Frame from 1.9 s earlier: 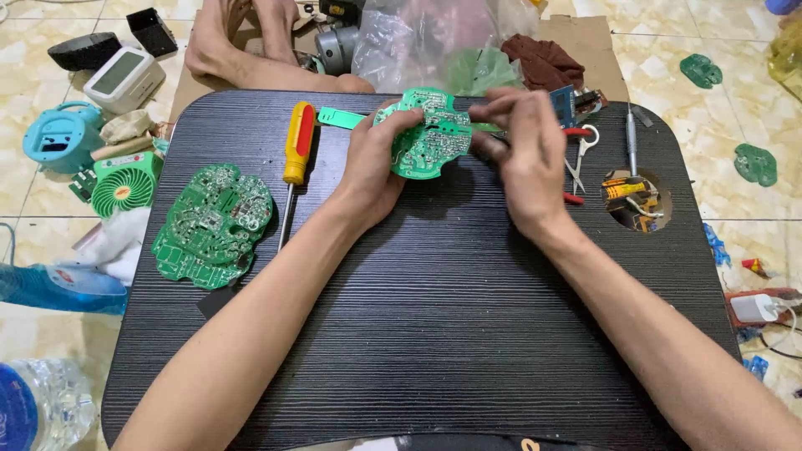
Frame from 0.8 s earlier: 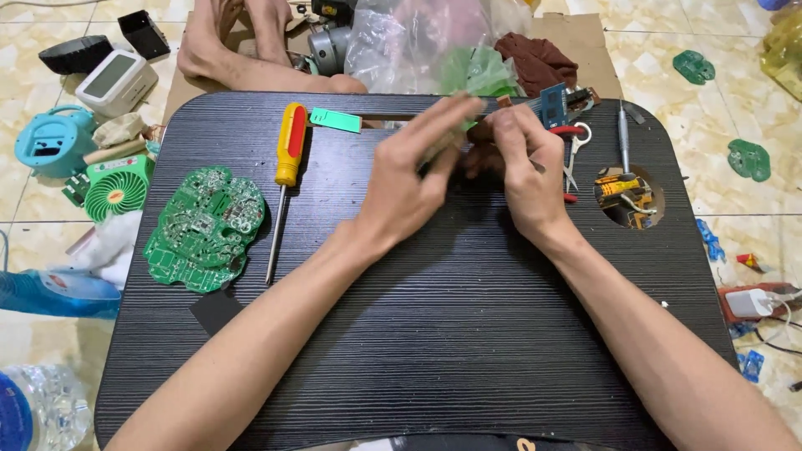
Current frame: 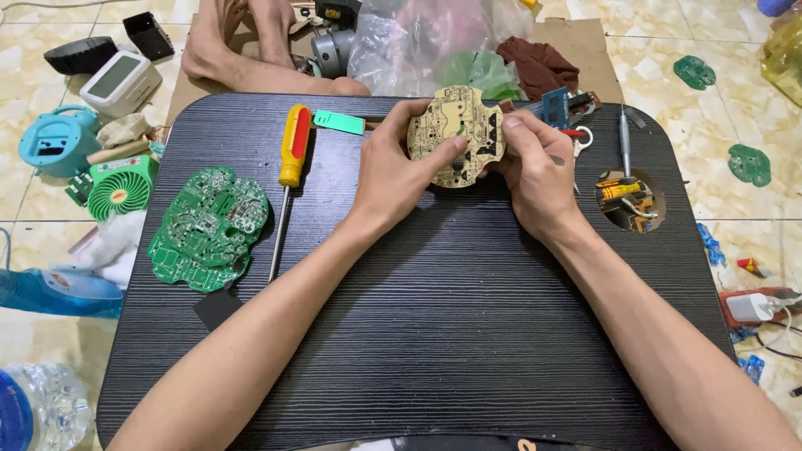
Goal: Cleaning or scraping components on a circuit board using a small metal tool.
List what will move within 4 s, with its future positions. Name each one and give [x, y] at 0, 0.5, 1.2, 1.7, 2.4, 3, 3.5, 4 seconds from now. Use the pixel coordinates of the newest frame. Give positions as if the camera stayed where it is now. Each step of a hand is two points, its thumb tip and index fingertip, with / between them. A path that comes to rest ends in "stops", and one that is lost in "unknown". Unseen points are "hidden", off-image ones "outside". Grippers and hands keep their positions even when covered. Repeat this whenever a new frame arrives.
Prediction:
green circuit board with tan back: [457, 137] [454, 118] [428, 123] [414, 112] [417, 114] [422, 118] [421, 115] [427, 119]
metal tweezers: [551, 157] [532, 155] [515, 159] [495, 150] [493, 165] stops
left hand: [467, 143]/[435, 105] [443, 122]/[429, 93] [445, 115]/[437, 123] [423, 118]/[435, 105] [424, 103]/[427, 112] [431, 105]/[416, 122] [447, 113]/[429, 122] [460, 132]/[438, 129]
right hand: [506, 117]/[490, 129] [483, 134]/[486, 129] [473, 149]/[470, 122] [490, 150]/[506, 87] [480, 140]/[480, 135] [477, 140]/[481, 146] [476, 135]/[482, 143] [477, 130]/[479, 141]

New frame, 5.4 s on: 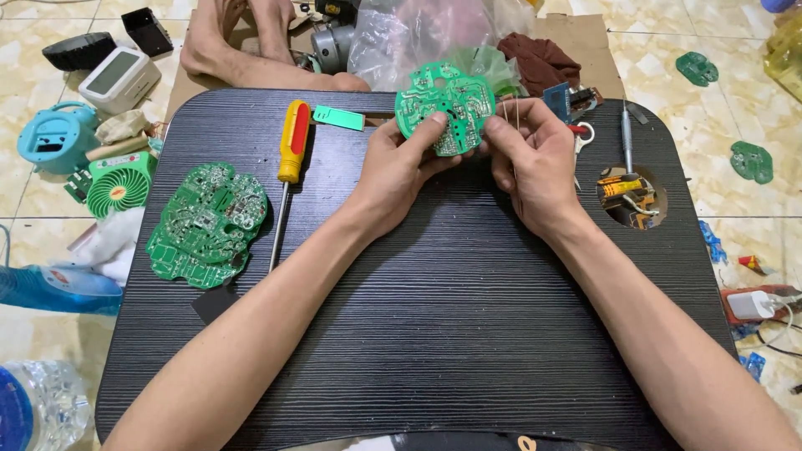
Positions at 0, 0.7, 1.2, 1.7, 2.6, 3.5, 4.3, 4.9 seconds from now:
green circuit board with tan back: [445, 109] [438, 113] [437, 120] [421, 116] [431, 121] [425, 109] [427, 90] [425, 95]
metal tweezers: [514, 138] [509, 137] [506, 151] [502, 158] [501, 135] [503, 166] [481, 155] [477, 147]
left hand: [442, 109]/[444, 121] [455, 112]/[445, 113] [462, 129]/[446, 118] [445, 115]/[441, 110] [451, 120]/[441, 113] [445, 115]/[445, 106] [431, 111]/[439, 124] [433, 110]/[440, 126]
right hand: [491, 116]/[498, 111] [486, 118]/[489, 108] [488, 121]/[487, 129] [496, 120]/[476, 111] [483, 128]/[481, 126] [483, 136]/[483, 123] [463, 143]/[473, 145] [462, 146]/[477, 148]

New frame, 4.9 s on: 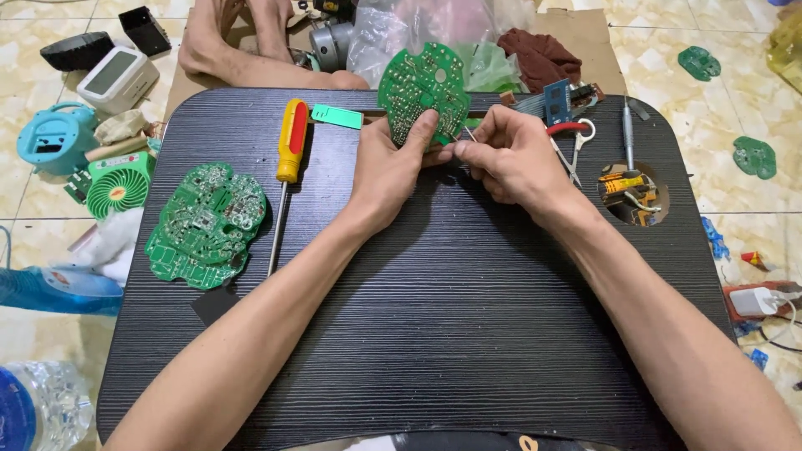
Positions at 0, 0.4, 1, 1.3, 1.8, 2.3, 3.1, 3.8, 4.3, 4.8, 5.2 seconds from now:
metal tweezers: [476, 145] [483, 155] [476, 144] [482, 155] [473, 143] [467, 132] [467, 138] [464, 142] [463, 139] [458, 146] [460, 148]
left hand: [431, 109]/[439, 125] [431, 109]/[441, 125] [434, 112]/[444, 129] [429, 108]/[439, 118] [442, 118]/[448, 141] [427, 104]/[432, 119] [430, 106]/[432, 122] [441, 108]/[434, 127] [438, 109]/[434, 125] [429, 108]/[427, 122] [428, 111]/[428, 124]
right hand: [461, 145]/[476, 147] [459, 139]/[475, 144] [462, 148]/[477, 152] [463, 136]/[477, 145] [463, 149]/[477, 154] [463, 136]/[464, 136] [452, 143]/[461, 127] [470, 146]/[465, 142] [466, 134]/[461, 143] [448, 150]/[452, 134] [449, 155]/[443, 155]

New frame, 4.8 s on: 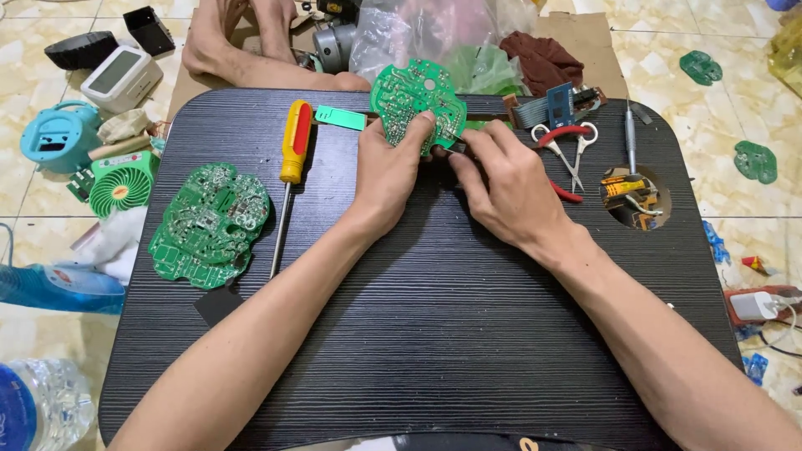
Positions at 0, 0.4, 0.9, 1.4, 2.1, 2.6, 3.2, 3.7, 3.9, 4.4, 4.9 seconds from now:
right hand: [452, 153]/[455, 137] [452, 159]/[447, 158] [463, 142]/[461, 127] [460, 147]/[453, 140] [457, 149]/[450, 134] [456, 144]/[448, 131] [458, 145]/[457, 150] [453, 152]/[461, 143] [451, 152]/[460, 150] [449, 154]/[463, 160] [457, 142]/[460, 145]

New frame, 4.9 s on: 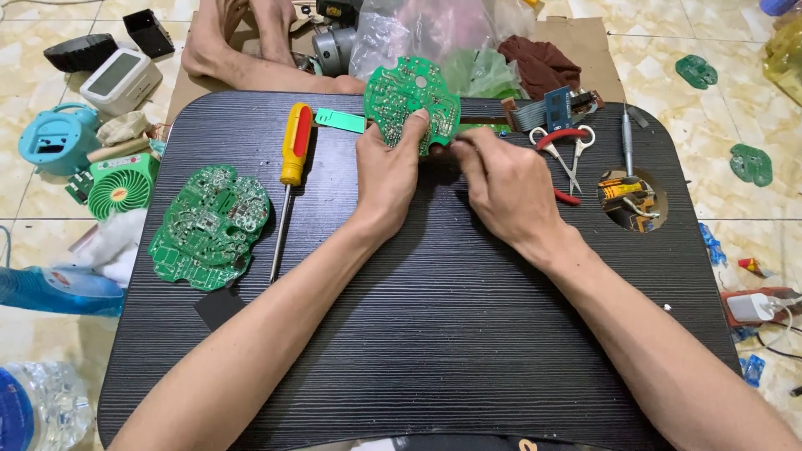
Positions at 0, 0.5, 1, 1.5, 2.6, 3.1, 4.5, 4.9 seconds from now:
left hand: [429, 107]/[431, 125] [430, 112]/[426, 128] [432, 121]/[431, 139] [429, 116]/[426, 133] [420, 108]/[414, 121] [422, 109]/[420, 118] [430, 116]/[425, 130] [431, 101]/[429, 135]
right hand: [456, 143]/[459, 146] [461, 149]/[466, 134] [473, 143]/[467, 145] [452, 151]/[453, 131] [456, 148]/[445, 139] [451, 151]/[440, 150] [453, 149]/[453, 150] [457, 146]/[456, 159]

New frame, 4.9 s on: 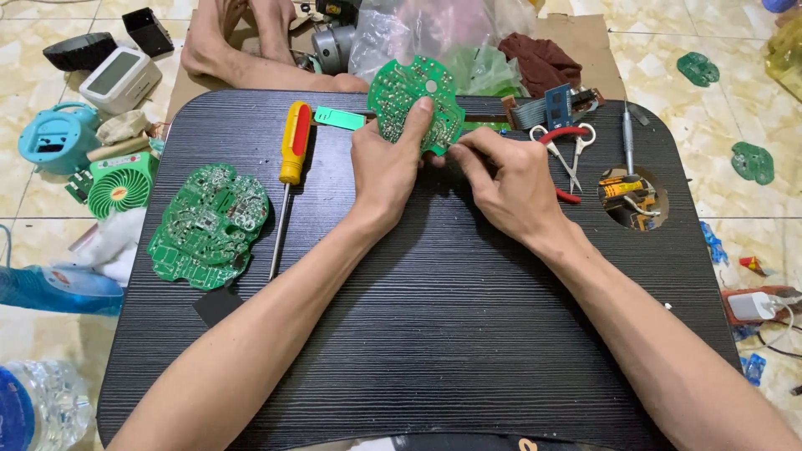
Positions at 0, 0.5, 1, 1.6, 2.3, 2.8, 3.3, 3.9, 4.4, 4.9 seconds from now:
metal tweezers: [454, 148] [451, 149] [452, 149] [450, 148] [453, 145] [476, 129] [456, 145] [461, 144] [457, 140] [456, 147]
right hand: [455, 145]/[455, 158] [452, 150]/[449, 155] [456, 150]/[451, 158] [455, 151]/[452, 155] [455, 150]/[456, 152] [472, 132]/[468, 140] [461, 148]/[460, 157] [459, 147]/[461, 151] [461, 140]/[460, 153] [456, 152]/[459, 156]

